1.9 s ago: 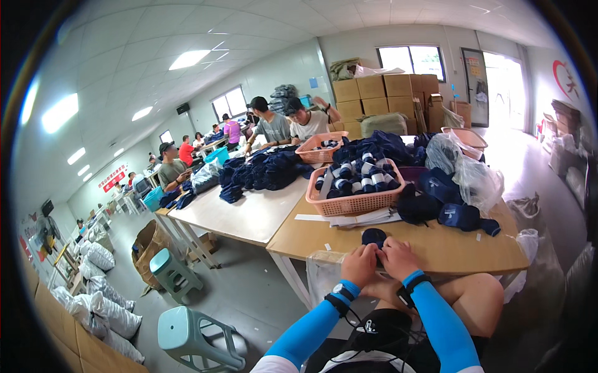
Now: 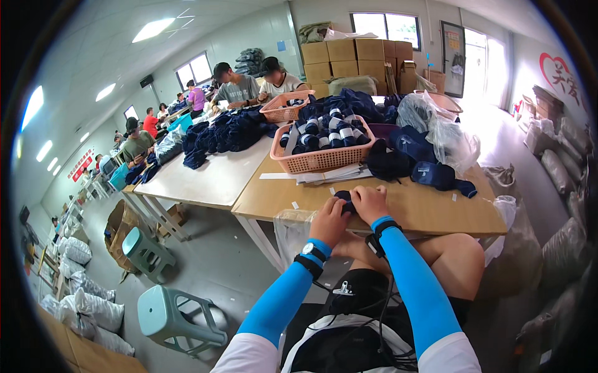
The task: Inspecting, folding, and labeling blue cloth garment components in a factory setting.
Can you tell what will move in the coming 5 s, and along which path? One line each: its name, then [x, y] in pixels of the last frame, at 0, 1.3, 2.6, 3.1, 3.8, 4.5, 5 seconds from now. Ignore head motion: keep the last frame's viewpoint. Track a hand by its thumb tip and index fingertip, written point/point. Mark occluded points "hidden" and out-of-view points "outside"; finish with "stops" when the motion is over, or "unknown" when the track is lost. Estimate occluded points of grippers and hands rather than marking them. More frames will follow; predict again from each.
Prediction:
navy blue cloth piece: [345, 200] [346, 198] [374, 228] [362, 237] [376, 243] [396, 229] [391, 232]
left hand: [347, 212]/[344, 203] [341, 196]/[338, 195] [380, 244]/[375, 222] [373, 253]/[372, 233] [381, 273]/[387, 253] [398, 246]/[385, 221] [387, 247]/[386, 217]
right hand: [351, 191]/[355, 196] [346, 187]/[351, 196] [378, 242]/[386, 223] [373, 247]/[375, 240] [376, 259]/[387, 256] [393, 242]/[423, 235] [395, 248]/[398, 216]

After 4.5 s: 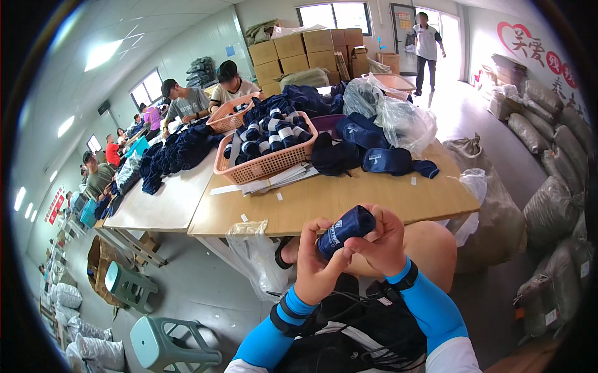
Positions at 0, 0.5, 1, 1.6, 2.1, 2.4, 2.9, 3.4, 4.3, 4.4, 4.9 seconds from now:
navy blue cloth piece: [345, 231] [340, 236] [331, 239] [378, 204] [370, 213] [367, 207] [406, 229] [346, 271] [346, 268] [345, 269] [361, 258]
white paper label strip: [226, 189] [226, 189] [226, 189] [226, 189] [235, 195] [230, 203] [224, 218] [288, 309] [335, 285] [335, 285] [356, 271]
left hand: [349, 250]/[332, 224] [338, 252]/[331, 220] [329, 253]/[328, 224] [240, 210]/[234, 199] [228, 212]/[223, 205] [228, 232]/[222, 220] [232, 242]/[232, 232] [291, 300]/[297, 300] [348, 285]/[335, 291] [346, 284]/[336, 290] [361, 269]/[350, 272]
right hand: [342, 246]/[377, 233] [346, 252]/[345, 218] [334, 256]/[327, 225] [376, 211]/[371, 194] [367, 223]/[363, 203] [365, 216]/[359, 197] [405, 242]/[403, 214] [342, 285]/[342, 258] [347, 280]/[350, 247] [347, 281]/[348, 249] [364, 271]/[363, 241]

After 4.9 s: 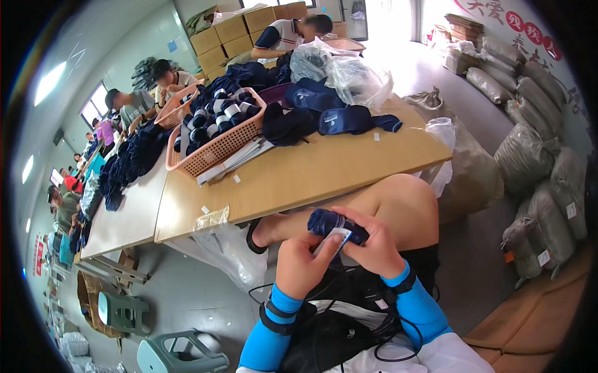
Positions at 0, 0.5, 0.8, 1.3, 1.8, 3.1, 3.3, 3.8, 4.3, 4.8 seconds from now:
navy blue cloth piece: [336, 227] [334, 235] [334, 236] [349, 215] [331, 289] [332, 262] [338, 259] [349, 256] [347, 266] [333, 282]
white paper label strip: [333, 242] [336, 247] [331, 255] [334, 245] [301, 232] [319, 284] [321, 279] [330, 263] [335, 284] [325, 287]
left hand: [339, 238]/[328, 243] [338, 246]/[329, 249] [339, 251]/[322, 262] [343, 254]/[316, 253] [322, 255]/[332, 245] [332, 270]/[329, 253] [333, 272]/[331, 261] [331, 272]/[335, 262] [340, 284]/[341, 266] [328, 291]/[331, 275]
right hand: [342, 240]/[335, 207] [343, 253]/[334, 217] [343, 246]/[333, 222] [350, 222]/[347, 202] [332, 306]/[329, 275] [334, 277]/[337, 240] [335, 274]/[337, 243] [337, 269]/[334, 243] [336, 280]/[340, 251] [333, 296]/[338, 263]

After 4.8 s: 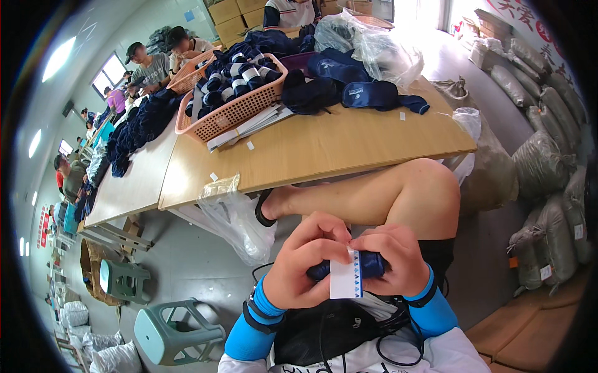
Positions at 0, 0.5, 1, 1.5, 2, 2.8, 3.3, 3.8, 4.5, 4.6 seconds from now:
navy blue cloth piece: [348, 267] [345, 276] [366, 268] [371, 284] [373, 284] [380, 261] [373, 249] [372, 247] [367, 245] [367, 245]
white paper label strip: [346, 275] [346, 283] [355, 273] [361, 285] [365, 287] [368, 264] [361, 253] [358, 250] [353, 252] [352, 252]
left hand: [341, 276]/[347, 259] [353, 288]/[344, 271] [347, 285]/[359, 276] [353, 296]/[358, 286] [359, 301]/[360, 288] [354, 272]/[362, 248] [348, 258]/[350, 244] [354, 253]/[350, 242] [347, 251]/[344, 241] [347, 251]/[344, 241]
right hand: [345, 282]/[356, 247] [347, 290]/[356, 253] [353, 299]/[366, 256] [345, 310]/[364, 266] [348, 312]/[365, 267] [354, 279]/[375, 246] [355, 256]/[365, 234] [354, 256]/[361, 229] stops

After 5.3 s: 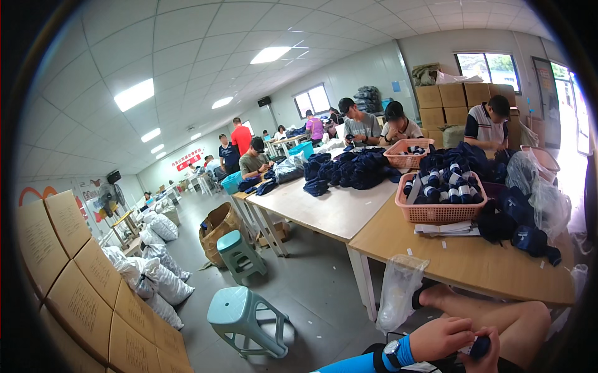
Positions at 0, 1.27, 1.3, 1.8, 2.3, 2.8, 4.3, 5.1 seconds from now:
navy blue cloth piece: [477, 347] [468, 344] [471, 344] [472, 351] [474, 350] [472, 346] [490, 335] [483, 331]
white paper label strip: [466, 348] [460, 343] [462, 343] [464, 348] [472, 339] hidden [490, 333] [483, 333]
right hand: [462, 351]/[477, 334] [447, 356]/[470, 334] [446, 358]/[468, 334] [449, 360]/[472, 339] [459, 354]/[475, 341] [463, 343]/[475, 332] [476, 337]/[495, 329] [478, 346]/[489, 320]

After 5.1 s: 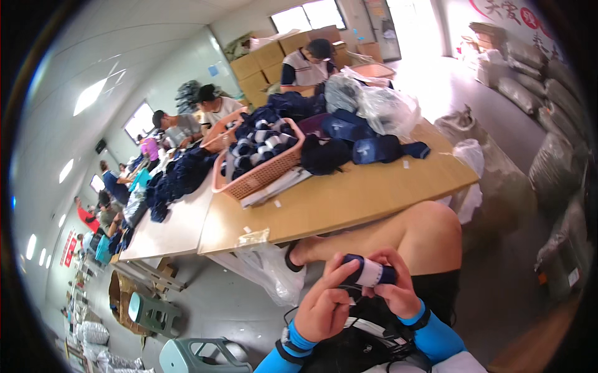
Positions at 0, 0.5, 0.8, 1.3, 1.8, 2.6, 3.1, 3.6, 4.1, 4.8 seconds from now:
navy blue cloth piece: [369, 271] [374, 263] hidden hidden hidden [453, 251] [426, 244] [439, 224] [442, 220] [282, 113]
white paper label strip: [370, 273] [384, 263] hidden hidden hidden [463, 250] [433, 240] [447, 221] [448, 217] [281, 111]
left hand: [343, 296]/[343, 297] [365, 292]/[360, 290] [373, 281]/[365, 262] [360, 267]/[357, 252] [353, 266]/[354, 263] [336, 277]/[341, 282] [326, 258]/[330, 257] [262, 288]/[260, 281] [252, 281]/[257, 273] [278, 284]/[273, 273]
right hand: [376, 288]/[372, 255] [382, 268]/[375, 247] [383, 257]/[387, 237] [392, 221]/[392, 205] [376, 239]/[371, 222] [450, 255]/[466, 227] [421, 259]/[420, 231] [444, 242]/[438, 216] [446, 238]/[445, 210] [288, 132]/[293, 111]

